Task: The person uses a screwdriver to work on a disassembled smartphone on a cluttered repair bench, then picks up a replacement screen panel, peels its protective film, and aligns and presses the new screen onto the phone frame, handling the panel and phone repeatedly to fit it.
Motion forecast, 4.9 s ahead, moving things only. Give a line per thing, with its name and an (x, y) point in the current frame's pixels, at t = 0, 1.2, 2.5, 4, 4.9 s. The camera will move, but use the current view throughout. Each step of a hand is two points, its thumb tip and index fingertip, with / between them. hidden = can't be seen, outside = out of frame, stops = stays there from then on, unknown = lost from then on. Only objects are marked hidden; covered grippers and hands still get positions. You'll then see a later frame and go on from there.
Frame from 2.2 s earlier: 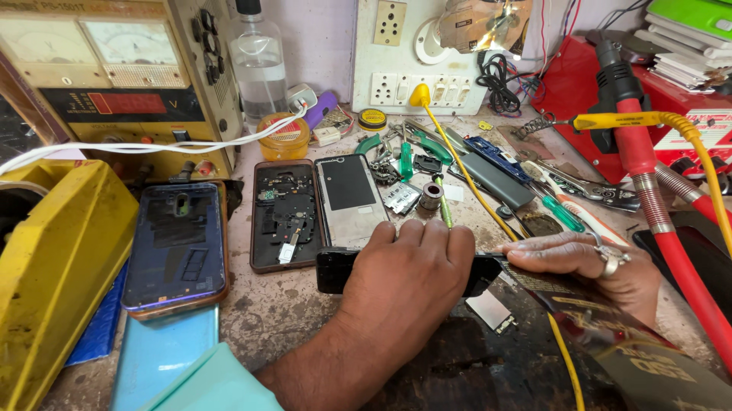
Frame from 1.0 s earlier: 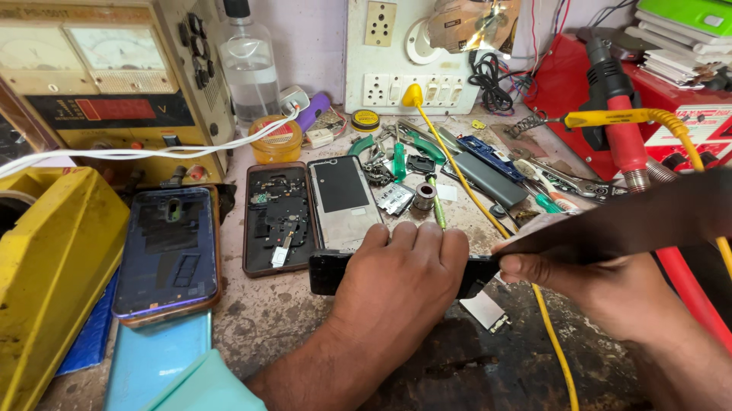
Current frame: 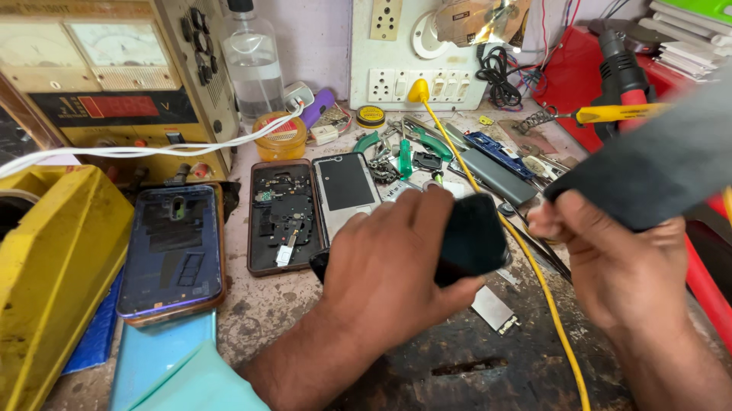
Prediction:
black smartphone with loose screen: (440, 242) (451, 230) (450, 244) (443, 242) (436, 241)
thin black plastic sheet: (652, 160) (653, 263) (697, 169) (661, 81) (542, 196)
left hand: (473, 285)/(439, 213) (479, 235)/(434, 209) (485, 251)/(445, 202) (475, 244)/(450, 190) (459, 218)/(440, 181)
right hand: (570, 203)/(565, 202) (521, 205)/(540, 193) (523, 198)/(528, 196) (520, 199)/(527, 188) (473, 280)/(478, 236)

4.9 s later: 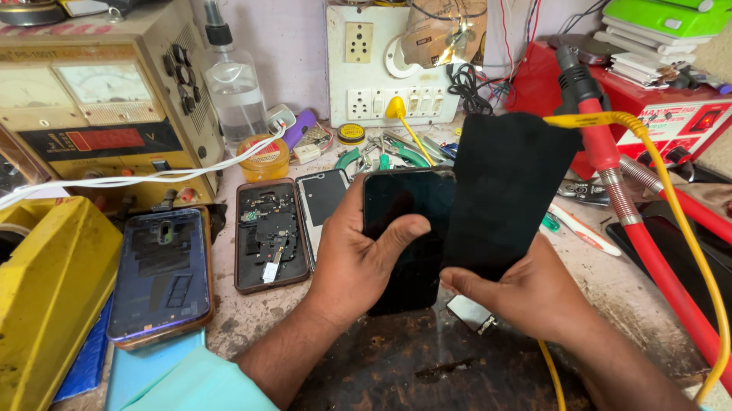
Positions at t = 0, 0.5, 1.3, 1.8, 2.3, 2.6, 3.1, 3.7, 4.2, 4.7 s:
black smartphone with loose screen: (408, 242) (404, 245) (385, 235) (361, 215) (392, 214) (417, 250) (380, 246) stops
thin black plastic sheet: (506, 196) (500, 206) (505, 212) (521, 187) (579, 155) (554, 183) (526, 193) (544, 167) (524, 184) (496, 201)
left hand: (426, 219)/(409, 188) (402, 212)/(407, 190) (319, 173)/(414, 180) (270, 163)/(378, 146) (332, 156)/(316, 130) (429, 302)/(416, 169) (401, 262)/(422, 219) (398, 262)/(420, 217) (402, 257)/(420, 225) (402, 277)/(416, 219)
right hand: (449, 278)/(452, 236) (450, 286)/(444, 254) (453, 296)/(450, 261) (452, 271)/(455, 248) (478, 230)/(484, 216) (470, 243)/(480, 235) (457, 243)/(466, 235) (468, 237)/(470, 228) (466, 261)/(467, 240) (459, 276)/(455, 255)

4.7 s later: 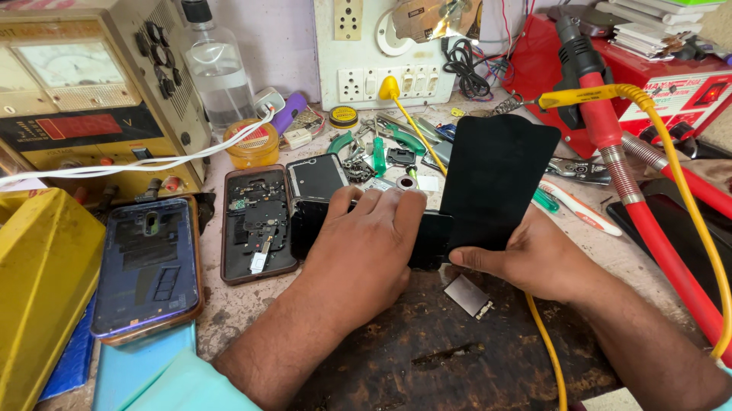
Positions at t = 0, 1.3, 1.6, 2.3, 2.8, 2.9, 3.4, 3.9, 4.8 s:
black smartphone with loose screen: (372, 234) (442, 208) (434, 206) (418, 202) (413, 198) (408, 199) (408, 203) (407, 202) (391, 199)
thin black plastic sheet: (495, 183) (591, 129) (646, 95) (590, 136) (609, 126) (628, 66) (614, 132) (633, 79) (599, 129)
left hand: (399, 264)/(412, 203) (429, 191)/(409, 186) (416, 176)/(398, 164) (447, 227)/(427, 152) (439, 223)/(406, 144) (437, 221)/(400, 142) (435, 227)/(398, 153) (438, 225)/(397, 152) (422, 218)/(372, 140)
right hand: (457, 261)/(453, 239) (499, 222)/(497, 212) (518, 191)/(524, 169) (486, 189)/(486, 158) (481, 165)/(488, 151) (474, 169)/(483, 157) (476, 176)/(486, 148) (466, 186)/(476, 172) (449, 213)/(460, 194)

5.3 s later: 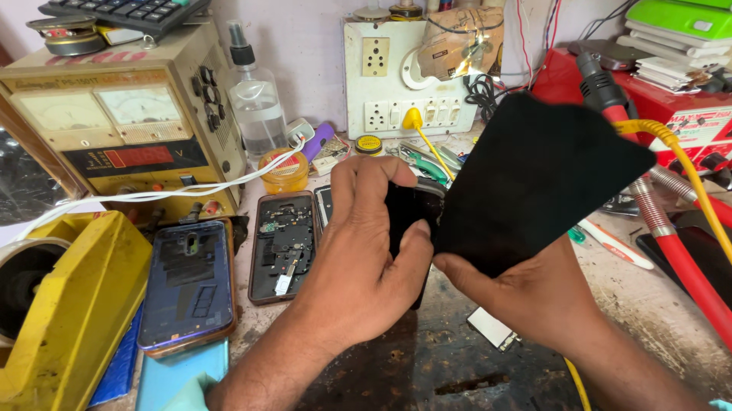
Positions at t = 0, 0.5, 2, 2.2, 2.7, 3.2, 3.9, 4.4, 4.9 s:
black smartphone with loose screen: (409, 226) (409, 229) (370, 224) (389, 232) (392, 235) (396, 230) (409, 236) (399, 234) (402, 224)
thin black plastic sheet: (532, 183) (488, 225) (570, 164) (615, 172) (608, 213) (615, 290) stops
small thin metal blade: (504, 293) (504, 293) (504, 293) (504, 293) (504, 293) (504, 293) (491, 288) (476, 251) (455, 201)
left hand: (419, 231)/(402, 172) (456, 234)/(395, 175) (403, 210)/(333, 156) (426, 241)/(364, 165) (431, 248)/(357, 162) (441, 247)/(359, 160) (458, 257)/(367, 179) (445, 250)/(346, 189) (436, 240)/(351, 174)
right hand: (444, 264)/(446, 231) (440, 302)/(436, 267) (494, 235)/(500, 230) (553, 253)/(623, 265) (596, 260)/(654, 222) (542, 282)/(550, 269) (497, 306)/(474, 281) (515, 218)/(519, 201) (470, 206)/(478, 194)

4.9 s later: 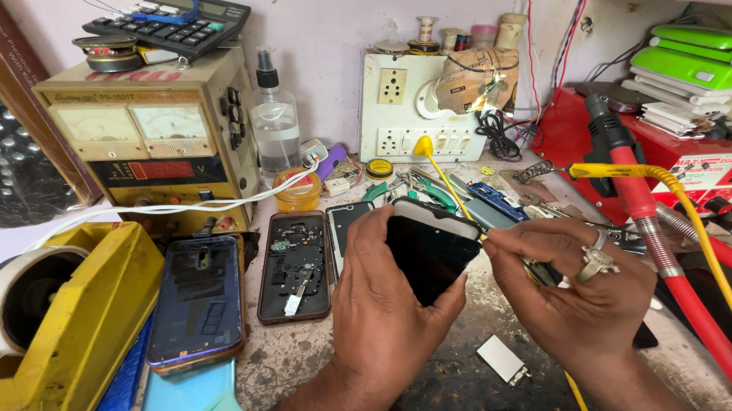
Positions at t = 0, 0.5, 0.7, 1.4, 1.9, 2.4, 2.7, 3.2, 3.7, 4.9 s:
black smartphone with loose screen: (428, 256) (438, 258) (437, 258) (443, 260) (443, 263) (449, 263) (445, 261) (448, 263) (453, 265) (456, 272)
small thin metal blade: (482, 235) (488, 237) (488, 238) hidden hidden hidden hidden hidden hidden (505, 245)
left hand: (460, 273)/(381, 203) (463, 283)/(390, 209) (462, 284)/(390, 209) (464, 290)/(395, 206) (463, 294)/(394, 209) (462, 296)/(403, 211) (462, 289)/(403, 208) (463, 301)/(402, 210) (466, 303)/(410, 212) (470, 308)/(420, 215)
right hand: (496, 241)/(506, 230) (494, 241)/(505, 247) (495, 247)/(509, 252) (498, 247)/(507, 247) (501, 248)/(501, 229) (509, 248)/(502, 229) (503, 239)/(500, 224) (503, 236)/(506, 223) (507, 239)/(508, 227) (524, 248)/(510, 244)

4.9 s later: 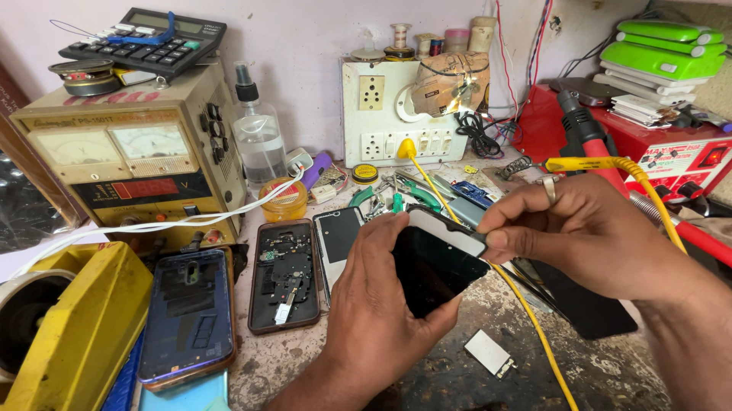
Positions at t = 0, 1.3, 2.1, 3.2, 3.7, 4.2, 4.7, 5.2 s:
black smartphone with loose screen: (436, 266) (439, 278) (404, 265) (404, 260) (403, 267) (378, 258) stops
thin black plastic sheet: (583, 303) (583, 303) (583, 303) (583, 303) (583, 303) (569, 273) (577, 127) (312, 131)
small thin metal blade: (480, 237) (465, 258) (466, 292) stops
left hand: (451, 300)/(398, 215) (453, 297)/(436, 238) (442, 268)/(390, 228) (433, 266)/(394, 222) (430, 272)/(388, 230) (413, 258)/(358, 225) (409, 255)/(359, 224) (405, 253)/(356, 217)
right hand: (500, 240)/(487, 237) (477, 255)/(472, 253) (466, 247)/(448, 226) (438, 244)/(413, 230) (482, 285)/(468, 234) (572, 307)/(608, 246) (562, 203)/(560, 179) (409, 221)/(397, 171)

